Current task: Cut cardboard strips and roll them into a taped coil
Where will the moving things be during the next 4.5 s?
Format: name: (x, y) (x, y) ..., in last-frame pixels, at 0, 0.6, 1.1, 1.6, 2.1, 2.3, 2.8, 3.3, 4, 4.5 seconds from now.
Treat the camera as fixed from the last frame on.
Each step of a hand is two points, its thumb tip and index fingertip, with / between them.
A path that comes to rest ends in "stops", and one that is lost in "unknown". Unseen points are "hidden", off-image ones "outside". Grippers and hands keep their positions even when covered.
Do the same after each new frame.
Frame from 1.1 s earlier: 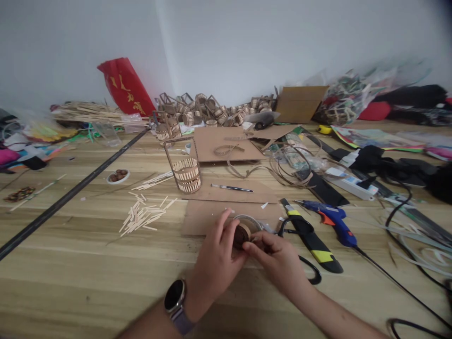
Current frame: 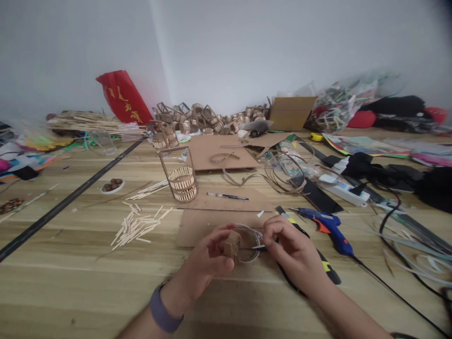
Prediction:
rolled brown cardboard coil: (232, 246) (240, 254) (241, 255) (241, 256) (240, 254) (239, 251) (238, 252) (238, 252) (233, 246) (235, 247)
small piece of white tape: hidden (253, 256) (253, 257) (251, 253) (248, 251) (246, 247) (246, 250) (247, 249) (241, 240) hidden
left hand: (237, 271)/(241, 235) (254, 279)/(245, 242) (255, 281)/(245, 243) (255, 281)/(245, 243) (254, 278)/(247, 243) (252, 274)/(244, 241) (252, 274)/(245, 242) (250, 274)/(242, 240) (233, 257)/(232, 233) (233, 257)/(234, 234)
right hand: (264, 236)/(267, 244) (247, 253)/(255, 255) (248, 250)/(257, 255) (243, 261)/(252, 254) (248, 256)/(247, 236) (252, 251)/(247, 256) (244, 257)/(234, 239) (243, 251)/(243, 249) (247, 247)/(242, 252) (246, 248)/(243, 256)

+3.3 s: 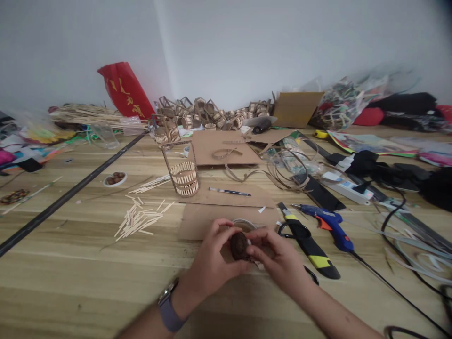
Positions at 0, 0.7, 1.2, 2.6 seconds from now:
small piece of white tape: (249, 243) (243, 234) hidden hidden
left hand: (251, 267)/(244, 234) (234, 250)/(234, 227) (234, 250)/(236, 228) (233, 252)/(235, 231)
right hand: (245, 245)/(245, 243) (249, 241)/(244, 245) (248, 242)/(245, 250) (251, 246)/(248, 252)

